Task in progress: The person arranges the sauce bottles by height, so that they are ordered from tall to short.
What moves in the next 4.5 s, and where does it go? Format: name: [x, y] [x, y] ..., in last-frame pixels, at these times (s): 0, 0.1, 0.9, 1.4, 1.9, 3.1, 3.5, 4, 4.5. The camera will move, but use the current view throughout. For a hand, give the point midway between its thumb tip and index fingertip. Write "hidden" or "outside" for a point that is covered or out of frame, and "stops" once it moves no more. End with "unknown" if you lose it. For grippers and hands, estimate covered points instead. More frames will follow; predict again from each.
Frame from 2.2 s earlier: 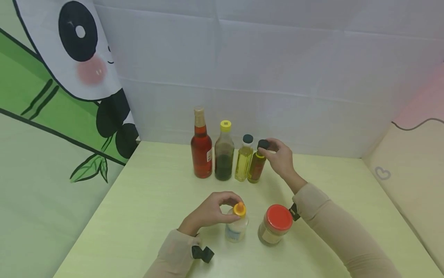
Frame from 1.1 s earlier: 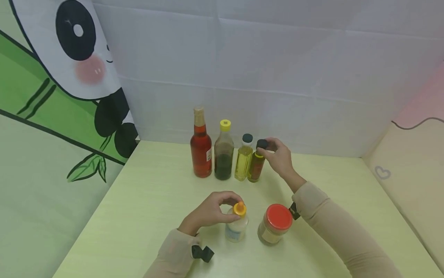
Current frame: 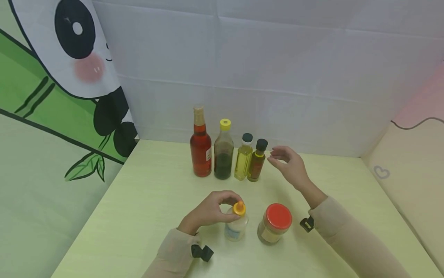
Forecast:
right hand: [264, 154] [264, 156] [268, 170] [269, 181] [269, 190] [268, 212] [268, 213] stops

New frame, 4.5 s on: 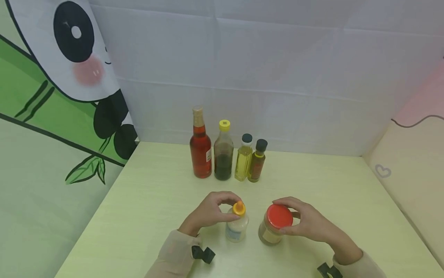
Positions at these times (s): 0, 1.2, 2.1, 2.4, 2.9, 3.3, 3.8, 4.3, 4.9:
white squeeze bottle with orange cap: [237, 222] [240, 206] [254, 191] [259, 188] [266, 181] [271, 174] [274, 171] [276, 169] [278, 169]
left hand: [235, 209] [239, 190] [253, 174] [259, 171] [265, 165] [269, 159] [273, 156] [276, 155] [277, 154]

